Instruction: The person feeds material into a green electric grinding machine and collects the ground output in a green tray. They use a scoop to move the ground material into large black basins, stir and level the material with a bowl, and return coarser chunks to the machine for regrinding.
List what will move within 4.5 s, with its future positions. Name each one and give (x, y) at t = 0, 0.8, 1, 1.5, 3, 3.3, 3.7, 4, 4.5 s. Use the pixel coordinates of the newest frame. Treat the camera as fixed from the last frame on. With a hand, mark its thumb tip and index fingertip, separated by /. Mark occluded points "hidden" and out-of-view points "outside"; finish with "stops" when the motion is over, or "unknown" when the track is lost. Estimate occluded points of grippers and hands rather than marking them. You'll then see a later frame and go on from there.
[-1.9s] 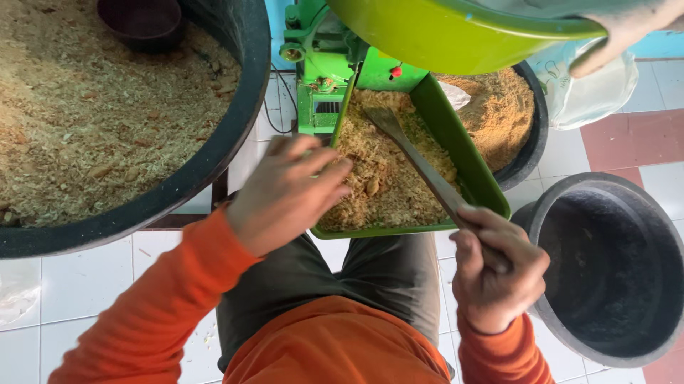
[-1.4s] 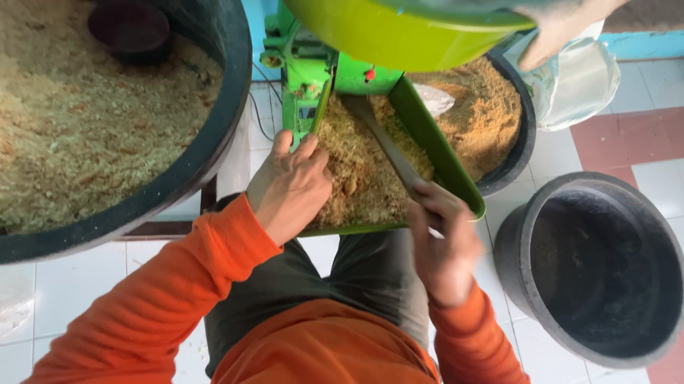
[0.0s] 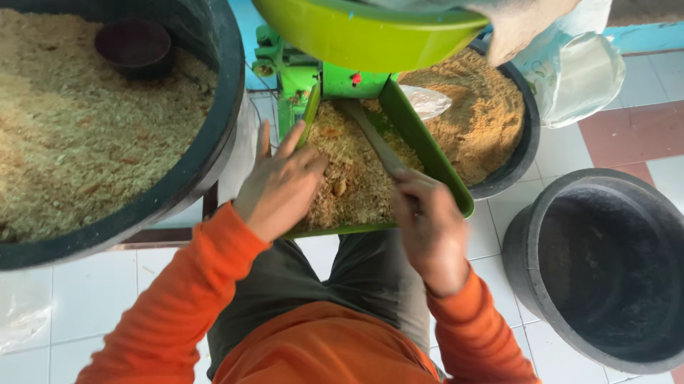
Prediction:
wooden spatula: (385, 155) (432, 168) (427, 167) (422, 162) (392, 159) (398, 154) (378, 153) (378, 163) (421, 185)
left hand: (318, 180)/(321, 165) (332, 189)/(332, 187) (332, 178)/(334, 173) (328, 126)/(330, 120) (317, 171)/(325, 172) (332, 150)/(339, 146) (329, 175)/(322, 171) (330, 176)/(318, 172) (344, 188)/(344, 177)
right hand: (402, 192)/(413, 184) (473, 213)/(502, 218) (462, 202)/(486, 206) (465, 203)/(487, 204) (413, 199)/(426, 194) (428, 203)/(443, 202) (405, 196)/(415, 192) (412, 212)/(428, 214) (467, 225)/(482, 226)

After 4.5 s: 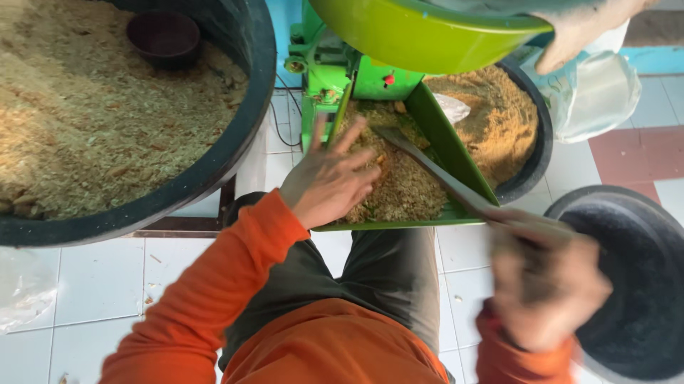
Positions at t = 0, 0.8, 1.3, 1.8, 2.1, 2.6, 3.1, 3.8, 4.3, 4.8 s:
wooden spatula: (454, 187) (432, 168) (408, 171) (436, 160) (448, 174) (417, 172) (414, 168) (467, 197) (471, 197) (479, 204)
left hand: (370, 187)/(369, 176) (354, 177)/(340, 173) (350, 175)/(336, 174) (355, 180)/(341, 172) (351, 175)/(340, 171) (341, 174)/(341, 164) (343, 176)/(343, 164) (361, 107)/(357, 110) (357, 115)/(354, 114) (379, 116)/(379, 117)
right hand: (500, 228)/(515, 230) (466, 211)/(492, 217) (421, 205)/(434, 201) (456, 206)/(475, 205) (463, 213)/(481, 216) (425, 218)/(441, 212) (426, 220)/(438, 207) (489, 254)/(508, 248) (493, 255)/(514, 247) (505, 256)/(526, 253)

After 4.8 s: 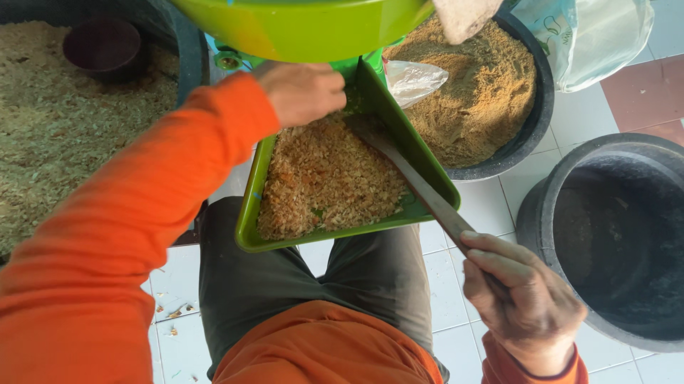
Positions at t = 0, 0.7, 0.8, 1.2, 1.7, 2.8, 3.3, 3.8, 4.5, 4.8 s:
wooden spatula: (430, 197) (363, 153) (362, 149) (351, 200) (314, 181) (374, 198) (339, 184) (380, 168) (349, 161) (347, 201)
left hand: (326, 103)/(326, 103) (155, 250)/(152, 254) (160, 292)/(155, 292) (192, 344)/(190, 342) (182, 264)/(178, 250) (280, 213)/(272, 218) (281, 210)/(276, 218) (312, 149)/(305, 153) (298, 199)/(281, 199) (293, 202)/(280, 206)
right hand: (463, 255)/(484, 252) (380, 197)/(387, 190) (383, 193)/(389, 185) (405, 259)/(421, 255) (339, 220)/(347, 220) (408, 245)/(439, 244) (365, 221)/(386, 221) (431, 229)/(457, 231) (386, 204)/(399, 204) (398, 254)/(427, 256)

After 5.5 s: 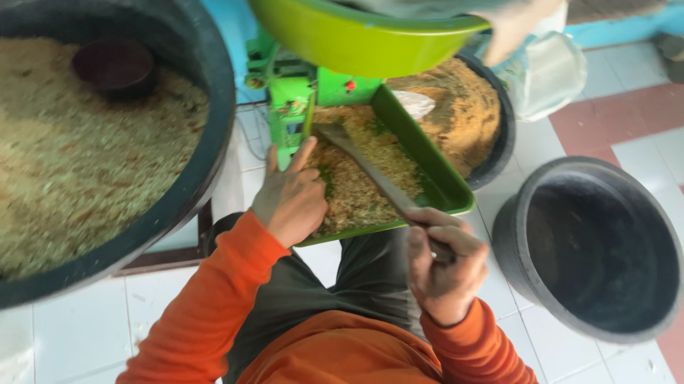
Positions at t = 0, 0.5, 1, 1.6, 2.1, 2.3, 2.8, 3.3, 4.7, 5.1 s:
wooden spatula: (385, 187) (383, 177) (479, 220) (411, 170) (436, 164) (403, 150) (429, 157) (377, 171) (369, 152) (393, 149)
left hand: (314, 208)/(309, 209) (318, 198)/(314, 194) (354, 211)/(381, 199) (333, 196)/(329, 179) (327, 195)/(321, 178) (327, 193)/(323, 174) (330, 191)/(331, 167) (334, 190)/(328, 177) (334, 197)/(328, 195) (332, 199)/(325, 199)
right hand: (411, 222)/(434, 220) (392, 214)/(412, 210) (550, 267)/(590, 270) (445, 210)/(466, 210) (465, 195)/(487, 189) (442, 202)/(453, 189) (474, 193)/(495, 190) (405, 206)/(420, 200) (394, 188)/(403, 183) (427, 188)/(439, 184)

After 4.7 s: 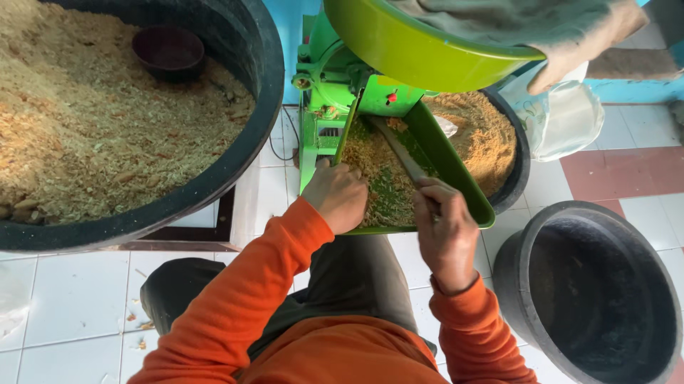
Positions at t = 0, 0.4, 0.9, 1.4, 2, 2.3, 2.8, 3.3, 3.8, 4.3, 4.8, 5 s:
wooden spatula: (406, 160) (427, 162) (433, 216) (401, 165) (477, 172) (454, 180) (491, 248) (424, 192) (419, 176) (432, 180) (509, 241) (457, 175)
left hand: (359, 201)/(353, 197) (357, 202)/(350, 201) (346, 215)/(340, 217) (334, 210)/(331, 215) (357, 170)/(364, 163) (332, 169)/(338, 154) (325, 225)/(325, 211) (302, 246)/(304, 223) (356, 259)/(354, 231) (400, 230)/(367, 219) (398, 218)/(371, 217) (397, 216)/(368, 220)
right hand: (423, 197)/(434, 193) (454, 201)/(467, 199) (472, 255)/(494, 249) (409, 202)/(421, 198) (554, 218)/(561, 226) (543, 209)/(547, 219) (534, 273)/(558, 266) (456, 232)/(478, 221) (448, 214)/(466, 202) (470, 223)/(486, 212) (550, 273)/(573, 266) (507, 218)/(524, 213)

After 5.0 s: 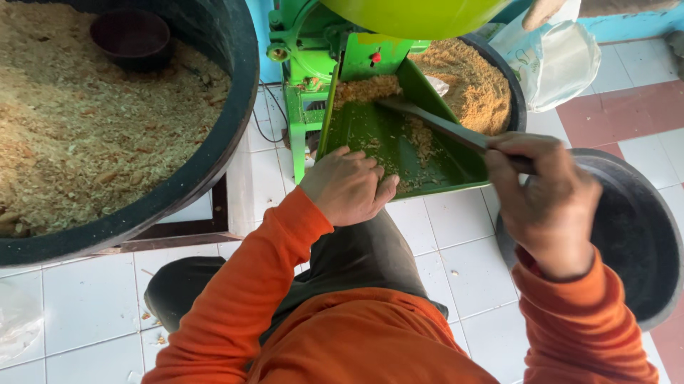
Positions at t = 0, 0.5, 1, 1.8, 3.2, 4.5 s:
wooden spatula: (454, 130) (455, 132) (451, 136) (404, 131) (409, 118) hidden
small dark maroon bowl: (131, 39) (131, 39) (131, 39) (131, 39) (131, 39) outside
left hand: (395, 182)/(366, 191) (396, 186)/(360, 200) (390, 181)/(367, 187) (389, 175)/(368, 180) (133, 176)/(100, 152) (79, 228)/outside
right hand: (512, 169)/(529, 162) (511, 165)/(535, 164) (478, 150)/(497, 152) (440, 171)/(451, 165) (453, 115)/(476, 82) (113, 14)/outside

